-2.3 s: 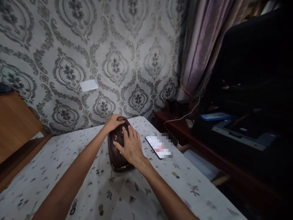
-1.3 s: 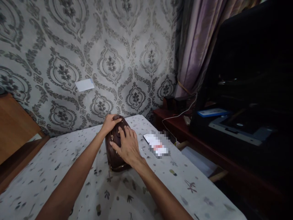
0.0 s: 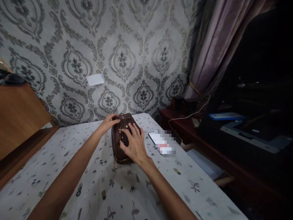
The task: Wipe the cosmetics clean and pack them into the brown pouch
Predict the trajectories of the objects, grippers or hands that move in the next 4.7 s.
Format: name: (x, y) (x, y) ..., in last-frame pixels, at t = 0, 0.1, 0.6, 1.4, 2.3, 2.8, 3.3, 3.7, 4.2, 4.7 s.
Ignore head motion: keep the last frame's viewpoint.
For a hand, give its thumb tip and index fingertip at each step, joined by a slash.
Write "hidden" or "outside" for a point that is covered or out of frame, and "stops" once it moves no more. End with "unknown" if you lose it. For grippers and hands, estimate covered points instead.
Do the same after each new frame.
left hand: (119, 121)/(119, 118) (118, 124)/(119, 117) (119, 131)/(117, 120) unknown
right hand: (121, 141)/(121, 131) (122, 143)/(121, 129) (126, 141)/(124, 125) (122, 140)/(121, 129) (119, 140)/(120, 129) (118, 140)/(120, 129) (123, 137)/(121, 128) (124, 137)/(128, 126) stops

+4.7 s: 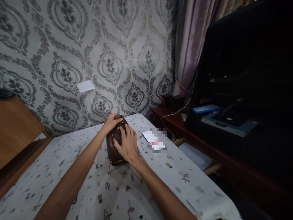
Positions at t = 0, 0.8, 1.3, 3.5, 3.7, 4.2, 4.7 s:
left hand: (123, 119)/(121, 120) (109, 123)/(108, 124) (111, 124)/(110, 125) (124, 122)/(121, 124) (124, 122)/(121, 125) (112, 126)/(108, 129) (111, 126)/(108, 130)
right hand: (115, 139)/(120, 127) (115, 140)/(114, 131) (116, 139)/(114, 130) (119, 147)/(121, 134) (119, 147)/(121, 134) (118, 149)/(114, 139) (119, 149)/(114, 141)

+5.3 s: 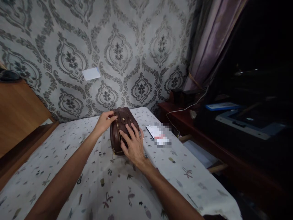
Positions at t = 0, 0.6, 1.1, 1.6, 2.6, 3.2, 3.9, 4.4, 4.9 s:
left hand: (117, 117)/(115, 119) (117, 118)/(113, 122) (125, 120)/(124, 117) (129, 112)/(127, 115) (129, 113)/(127, 115) (128, 113)/(127, 115) (128, 113)/(127, 114) (129, 115)/(128, 115) (131, 117)/(128, 118)
right hand: (123, 140)/(119, 131) (123, 140)/(119, 132) (123, 139)/(124, 128) (125, 141)/(125, 127) (131, 133)/(130, 124) (131, 135)/(128, 125) stops

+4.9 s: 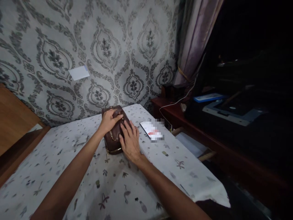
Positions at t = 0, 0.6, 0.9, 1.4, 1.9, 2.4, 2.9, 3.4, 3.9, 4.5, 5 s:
left hand: (123, 115)/(120, 117) (111, 119)/(107, 122) (108, 118)/(104, 123) (109, 119)/(109, 122) (108, 118)/(108, 119) (108, 119)/(109, 121) (109, 120)/(110, 123) (123, 117)/(123, 117) (122, 116)/(121, 117) (122, 118)/(121, 117) (123, 118)/(121, 118)
right hand: (122, 135)/(120, 124) (115, 140)/(110, 131) (116, 140)/(110, 132) (116, 141)/(110, 132) (116, 140)/(110, 132) (116, 140)/(110, 132) (116, 140)/(111, 132) (124, 134)/(123, 126) stops

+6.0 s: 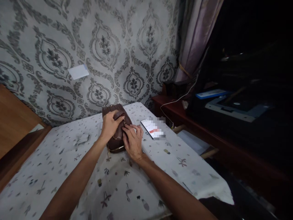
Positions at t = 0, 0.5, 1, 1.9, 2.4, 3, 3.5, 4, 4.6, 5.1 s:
left hand: (123, 116)/(122, 116) (123, 117)/(121, 117) (124, 119)/(121, 119) (124, 122)/(122, 121) (112, 121)/(110, 121) (109, 121)/(104, 125) (110, 123)/(106, 127) (111, 126)/(104, 129) (125, 121)/(124, 121) (126, 119)/(121, 123)
right hand: (125, 134)/(120, 127) (125, 133)/(121, 128) (124, 136)/(121, 129) (123, 145)/(122, 132) (117, 148)/(112, 135) (114, 147)/(110, 135) (115, 148)/(110, 135) (115, 148)/(109, 136) (121, 146)/(119, 135) (120, 145)/(119, 134)

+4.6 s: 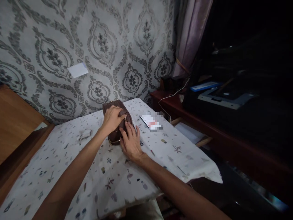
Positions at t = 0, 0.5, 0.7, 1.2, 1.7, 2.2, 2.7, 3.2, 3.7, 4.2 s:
left hand: (125, 115)/(124, 115) (125, 113)/(121, 116) (125, 113)/(121, 116) (125, 113)/(122, 116) (124, 114)/(124, 115) (124, 117)/(125, 117) (124, 117)/(125, 117) (112, 119)/(108, 121) stops
right hand: (122, 137)/(119, 128) (121, 137)/(119, 127) (121, 137)/(119, 127) (122, 137)/(119, 127) (122, 136)/(119, 127) (122, 136)/(119, 127) (121, 137)/(120, 127) (115, 140)/(112, 128) stops

